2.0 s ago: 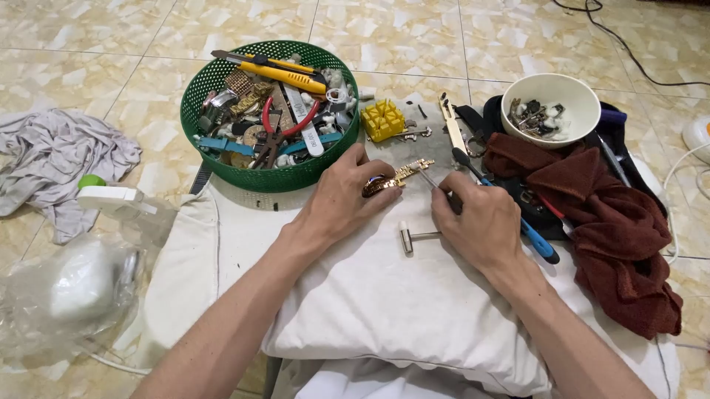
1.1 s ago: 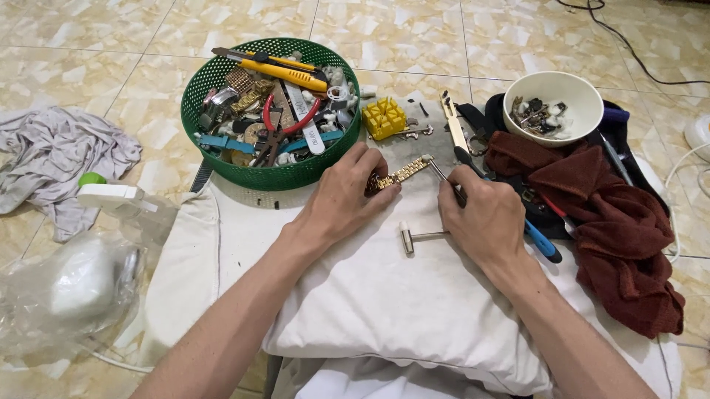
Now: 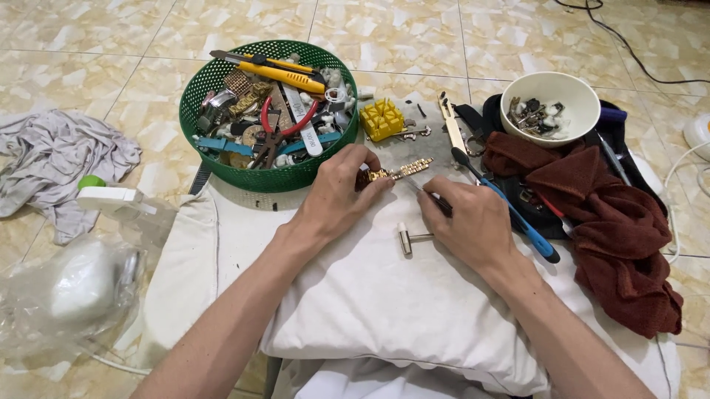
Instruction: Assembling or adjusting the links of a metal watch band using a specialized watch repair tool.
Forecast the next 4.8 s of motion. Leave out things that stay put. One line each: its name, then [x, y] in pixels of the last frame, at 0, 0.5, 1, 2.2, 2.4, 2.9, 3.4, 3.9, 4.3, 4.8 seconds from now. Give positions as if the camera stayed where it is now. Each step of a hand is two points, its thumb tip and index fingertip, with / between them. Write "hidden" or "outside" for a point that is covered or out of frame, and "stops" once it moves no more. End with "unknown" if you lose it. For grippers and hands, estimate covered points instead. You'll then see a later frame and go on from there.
metal tweezers with dark grip: [430, 196] [435, 190] [417, 190] [421, 193] stops
left hand: [389, 178]/[375, 170] [363, 157]/[378, 150] [386, 183]/[385, 154] [383, 178]/[388, 153] stops

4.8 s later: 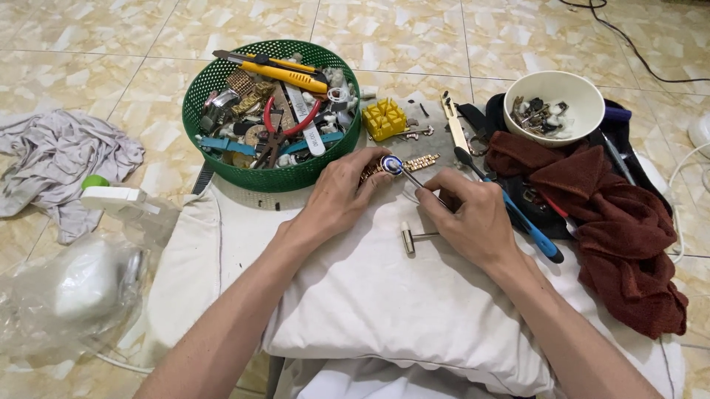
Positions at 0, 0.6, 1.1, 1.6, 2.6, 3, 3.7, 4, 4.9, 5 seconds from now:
gold metal-link watch with blue dial: [392, 165] [392, 164] [392, 165] [389, 162] [386, 199] [386, 201] [382, 185] [381, 165] [387, 176] [386, 176]
metal tweezers with dark grip: [424, 188] [423, 188] [423, 185] [434, 184] [441, 169] [445, 165] [449, 162] [448, 162] [442, 166] [439, 175]
left hand: [386, 174]/[391, 153] [389, 174]/[391, 153] [389, 174]/[390, 153] [389, 175]/[385, 141] [367, 207]/[410, 194] [379, 221]/[401, 207] [380, 196]/[399, 181] [386, 176]/[396, 152] [401, 185]/[388, 166] [399, 183]/[385, 166]
right hand: [425, 191]/[425, 193] [426, 192]/[426, 194] [422, 185]/[419, 186] [435, 185]/[433, 189] [446, 177]/[443, 179] [451, 174]/[447, 175] [453, 171]/[448, 171] [453, 171]/[448, 172] [448, 175]/[444, 178] [440, 179]/[440, 184]

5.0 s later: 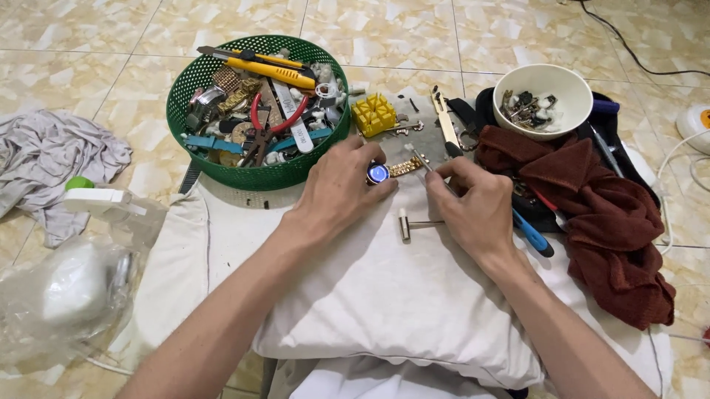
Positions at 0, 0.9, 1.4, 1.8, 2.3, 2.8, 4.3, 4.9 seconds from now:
metal tweezers with dark grip: [433, 172] [434, 192] [438, 187] [429, 193] [441, 188] [437, 185] [429, 188] [425, 189]
left hand: [393, 180]/[379, 163] [396, 180]/[377, 170] [399, 184]/[375, 174] [401, 190]/[374, 170] [395, 181]/[371, 174] [396, 179]/[371, 175] [390, 179]/[389, 166] [392, 182]/[389, 169]
right hand: [434, 176]/[434, 181] [425, 190]/[429, 193] [425, 185]/[431, 188] [417, 190]/[423, 193] [430, 186]/[436, 188] [432, 183]/[438, 190] [426, 184]/[432, 189] [421, 191]/[429, 193]

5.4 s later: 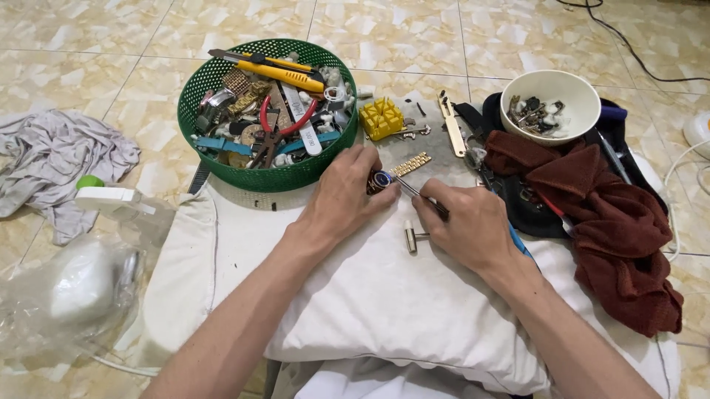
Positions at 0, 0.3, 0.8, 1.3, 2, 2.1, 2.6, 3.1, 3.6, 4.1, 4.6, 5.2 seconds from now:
metal tweezers with dark grip: [424, 197] [438, 193] [438, 194] [444, 180] [426, 194] [439, 194] [445, 182] [437, 193] [441, 188] [444, 186] [439, 191] [437, 196]
right hand: [423, 200]/[426, 203] [428, 191]/[432, 195] [428, 192]/[431, 198] [443, 179]/[446, 187] [426, 193]/[429, 201] [433, 189]/[437, 197] [441, 184]/[447, 189] [427, 186]/[433, 194] [431, 186]/[438, 192] [436, 183]/[441, 187] [431, 186]/[435, 192] [429, 194]/[433, 196]

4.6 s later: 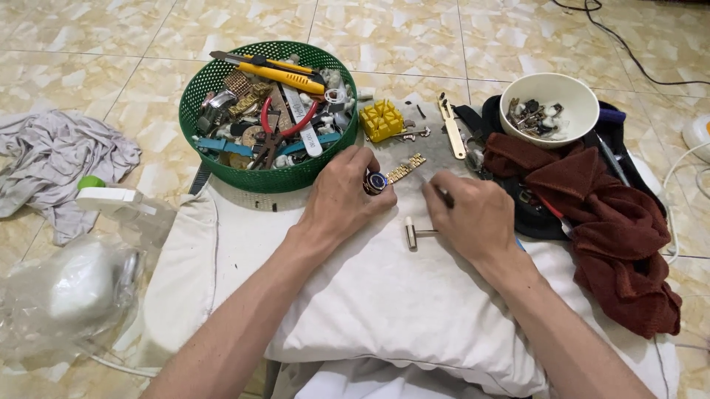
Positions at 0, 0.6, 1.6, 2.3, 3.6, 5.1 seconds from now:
left hand: [392, 188]/[373, 173] [391, 185]/[373, 173] [394, 178]/[371, 175] [396, 181]/[372, 175] [394, 179]/[375, 168] [388, 188]/[394, 177]

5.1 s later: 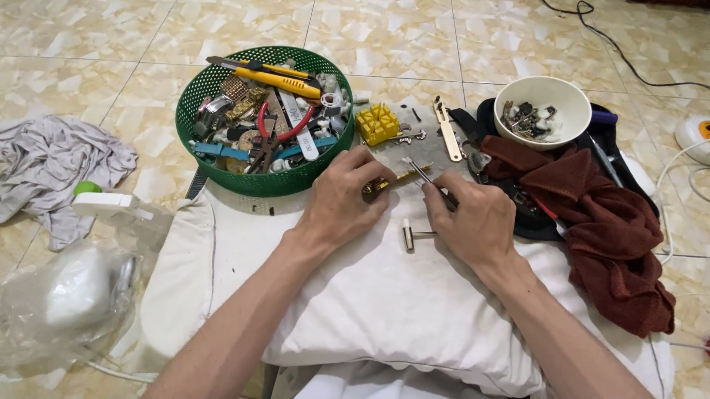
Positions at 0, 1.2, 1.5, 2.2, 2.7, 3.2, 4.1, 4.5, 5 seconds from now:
metal tweezers with dark grip: [435, 186] [436, 182] [436, 182] [437, 190] [428, 190] [424, 193] [426, 188] [418, 194] [420, 192]
left hand: [387, 190]/[393, 180] [397, 196]/[380, 179] [395, 193]/[384, 173] [395, 186]/[380, 156] [394, 186]/[379, 177] [396, 194]/[383, 178] [387, 187]/[373, 160] [390, 186]/[378, 157] [389, 185]/[387, 174]
right hand: [431, 186]/[435, 190] [435, 185]/[437, 189] [434, 184]/[436, 188] [429, 190]/[436, 194] [428, 190]/[431, 195] [422, 192]/[426, 198] [422, 189]/[428, 193] [418, 196]/[422, 199] [420, 195]/[425, 194]

